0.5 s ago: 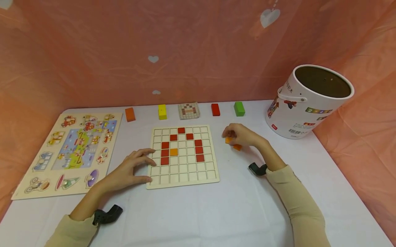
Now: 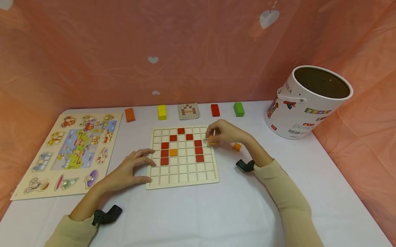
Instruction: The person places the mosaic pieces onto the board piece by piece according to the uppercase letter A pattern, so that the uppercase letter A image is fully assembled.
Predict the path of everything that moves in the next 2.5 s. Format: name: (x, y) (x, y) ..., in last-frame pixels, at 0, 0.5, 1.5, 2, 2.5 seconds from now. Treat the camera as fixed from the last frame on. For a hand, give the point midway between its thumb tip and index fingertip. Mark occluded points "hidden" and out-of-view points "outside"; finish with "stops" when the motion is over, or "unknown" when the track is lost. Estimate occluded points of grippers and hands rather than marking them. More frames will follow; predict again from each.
orange square mosaic tile: (212, 141) (185, 147) (182, 152) stops
right hand: (205, 140) (180, 146) (180, 147) (225, 140) unknown

